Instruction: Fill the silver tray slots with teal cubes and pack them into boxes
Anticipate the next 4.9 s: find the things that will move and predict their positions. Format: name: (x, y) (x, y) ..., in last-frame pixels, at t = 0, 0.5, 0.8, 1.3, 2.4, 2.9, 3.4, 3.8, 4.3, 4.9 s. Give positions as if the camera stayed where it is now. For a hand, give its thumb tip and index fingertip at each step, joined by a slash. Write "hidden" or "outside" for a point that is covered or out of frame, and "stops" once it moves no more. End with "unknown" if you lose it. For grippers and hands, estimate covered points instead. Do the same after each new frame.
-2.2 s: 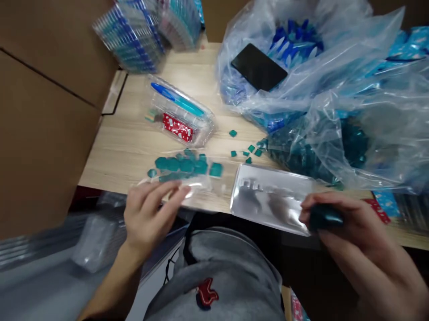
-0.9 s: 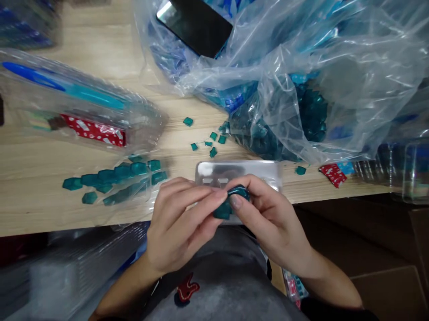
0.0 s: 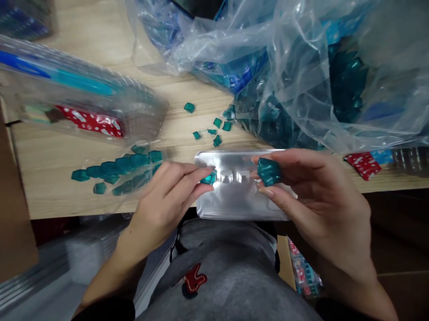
small bunch of teal cubes: (269, 171) (238, 181) (229, 193) (217, 204) hidden hidden hidden hidden hidden hidden
teal cube: hidden hidden hidden hidden hidden hidden (394, 134) (268, 193) (214, 174) (242, 179)
left hand: (207, 187)/(213, 172) (208, 186)/(216, 167) (222, 202)/(228, 194) (216, 196)/(230, 197) (168, 178)/(170, 163) unknown
right hand: (259, 189)/(266, 155) (233, 187)/(228, 177) (229, 204)/(209, 173) (224, 202)/(199, 181) unknown

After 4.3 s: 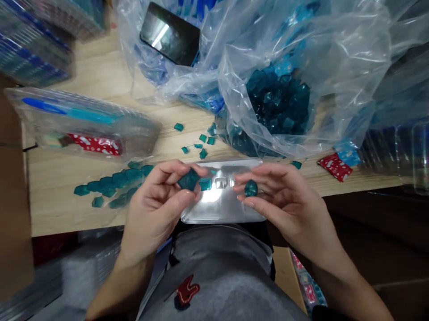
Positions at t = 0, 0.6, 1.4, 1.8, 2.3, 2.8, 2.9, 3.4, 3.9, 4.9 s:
teal cube: (189, 180) (221, 184) stops
teal cube: hidden hidden hidden hidden (284, 138) (255, 179) (252, 178) (244, 184) (220, 183) (236, 184)
left hand: (191, 188)/(190, 170) (225, 195)/(232, 182) (177, 147)/(186, 137) (153, 145)/(160, 133) (247, 162)/(269, 140) (262, 188)/(271, 171) (259, 186)/(259, 167) (206, 183)/(213, 169) (202, 184)/(209, 171) (209, 160)/(217, 153)
right hand: (244, 199)/(244, 172) (248, 197)/(244, 181) (278, 108)/(265, 93) (262, 123)/(253, 125) (287, 132)/(294, 118) (270, 186)/(271, 158) (260, 197)/(257, 167) (255, 193)/(231, 184) (232, 190)/(215, 184) (294, 119)/(279, 117)

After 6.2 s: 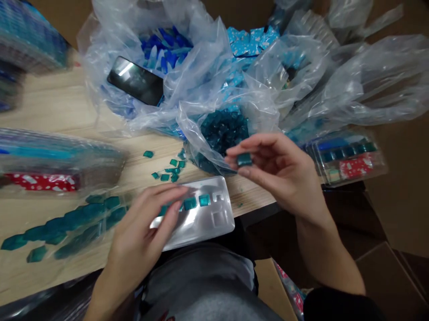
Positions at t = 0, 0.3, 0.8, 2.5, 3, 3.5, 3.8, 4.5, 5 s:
clear plastic slotted tray: (194, 214) (194, 214) (194, 214) (177, 228) (65, 236) (48, 239) stops
teal cube: hidden (158, 210) (158, 210) (121, 230) outside stops
teal cube: (175, 206) (175, 206) (175, 206) (143, 224) (14, 237) outside hidden hidden hidden
teal cube: (190, 203) (190, 203) (190, 203) (174, 210) (47, 225) (22, 231) hidden hidden hidden
teal cube: (204, 200) (204, 200) (204, 200) (190, 206) (70, 215) (48, 222) hidden hidden hidden
teal cube: (244, 160) (236, 199) (223, 193) (212, 200) (96, 205) (71, 215) hidden hidden hidden
handful of teal cubes: hidden hidden hidden hidden hidden hidden (242, 128) (204, 198) (211, 202)
teal cube: hidden hidden hidden hidden hidden hidden hidden (177, 198) (138, 218)
left hand: (177, 202)/(189, 192) (200, 239)/(205, 233) (183, 238)/(190, 241) (172, 259)/(178, 250) (49, 256)/(48, 238) (51, 275)/(25, 253) (115, 236)/(120, 219) (182, 206)/(159, 195) (132, 225)/(147, 209)
right hand: (236, 168)/(241, 148) (237, 202)/(224, 197) (226, 201)/(208, 197) (221, 221)/(186, 232) (223, 136)/(219, 120) (196, 125)/(200, 127) (228, 136)/(235, 127) (193, 198)/(187, 189) (207, 194)/(207, 183)

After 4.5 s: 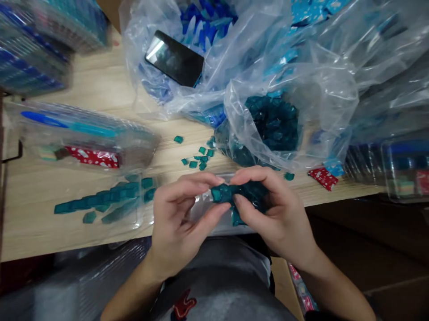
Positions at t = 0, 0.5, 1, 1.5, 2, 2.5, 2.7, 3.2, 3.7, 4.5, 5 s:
handful of teal cubes: (249, 198) (251, 203) (254, 200) (273, 205) (270, 208) (267, 208) (265, 209) (264, 205) (262, 208) (250, 207) (253, 223)
teal cube: (220, 193) (173, 205) (194, 198) stops
teal cube: hidden hidden (233, 202) (223, 210) (212, 212) (192, 209) (194, 199) (206, 195) (206, 193) hidden hidden
left hand: (223, 203)/(209, 191) (168, 211)/(183, 198) (188, 204)/(197, 196) (224, 217)/(225, 207) (217, 223)/(221, 215) (192, 213)/(194, 202) (200, 203)/(200, 194) (201, 202)/(208, 195) (207, 205)/(212, 201) (232, 220)/(239, 194) (221, 210)/(233, 201)
right hand: (234, 195)/(232, 186) (247, 192)/(248, 181) (240, 193)/(240, 183) (262, 188)/(264, 186) (265, 188)/(266, 190) (261, 188)/(262, 189) (259, 188)/(260, 191) (259, 184)/(259, 188) (271, 182)/(253, 191) (235, 208)/(232, 181) (236, 225)/(229, 200)

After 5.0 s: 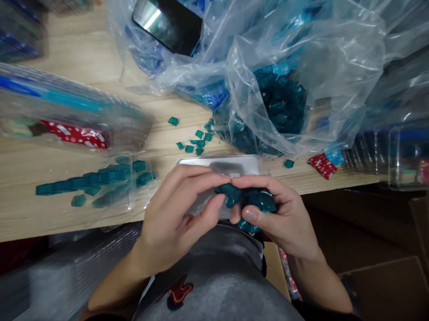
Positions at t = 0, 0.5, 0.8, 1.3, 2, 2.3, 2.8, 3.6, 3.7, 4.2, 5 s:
handful of teal cubes: (255, 205) (251, 197) (235, 189) (228, 192) (243, 198) (259, 203) (272, 199) (259, 186) (259, 187) (263, 193) (273, 205)
teal cube: (228, 192) (208, 183) (220, 181) stops
teal cube: hidden hidden hidden hidden (233, 196) (247, 201) (240, 195) (233, 180) (232, 180) (234, 178) hidden
left hand: (220, 193)/(233, 182) (212, 197)/(215, 205) (177, 183)/(183, 183) (180, 184)/(183, 182) (232, 206)/(235, 182) (231, 202)/(243, 189) (227, 183)/(243, 184) (197, 177)/(209, 171) (197, 177)/(208, 171) (201, 179)/(213, 170) (243, 199)/(257, 190)
right hand: (236, 207)/(229, 182) (232, 196)/(230, 180) (236, 189)/(209, 178) (229, 189)/(209, 178) (226, 205)/(213, 151) (231, 210)/(225, 158) (242, 192)/(240, 182) (235, 181)/(229, 178) (237, 180)/(227, 176) (234, 181)/(225, 171) (250, 196)/(247, 176)

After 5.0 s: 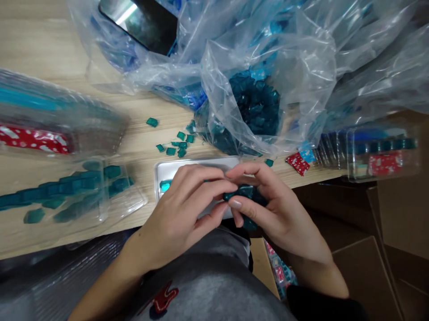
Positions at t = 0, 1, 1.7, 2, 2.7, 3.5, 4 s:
clear plastic slotted tray: (196, 178) (196, 178) (197, 205) (123, 205) outside stops
handful of teal cubes: (249, 203) hidden hidden hidden (166, 200) (205, 214) (209, 184)
teal cube: (166, 185) (166, 185) (151, 200) (65, 204) outside stops
teal cube: (188, 184) (188, 184) (180, 188) (119, 190) outside stops
teal cube: (204, 182) (204, 182) (199, 183) (142, 183) outside stops
teal cube: hidden (218, 180) (217, 185) (146, 180) (15, 171) stops
teal cube: (230, 195) (231, 180) (235, 184) (164, 175) (41, 161) stops
teal cube: hidden hidden hidden hidden (150, 202) (180, 215) (168, 184)
left hand: (224, 199)/(236, 190) (198, 220)/(196, 218) (200, 235)/(202, 228) unknown
right hand: (228, 196)/(226, 177) (235, 187)/(222, 178) (251, 230)/(239, 226) unknown

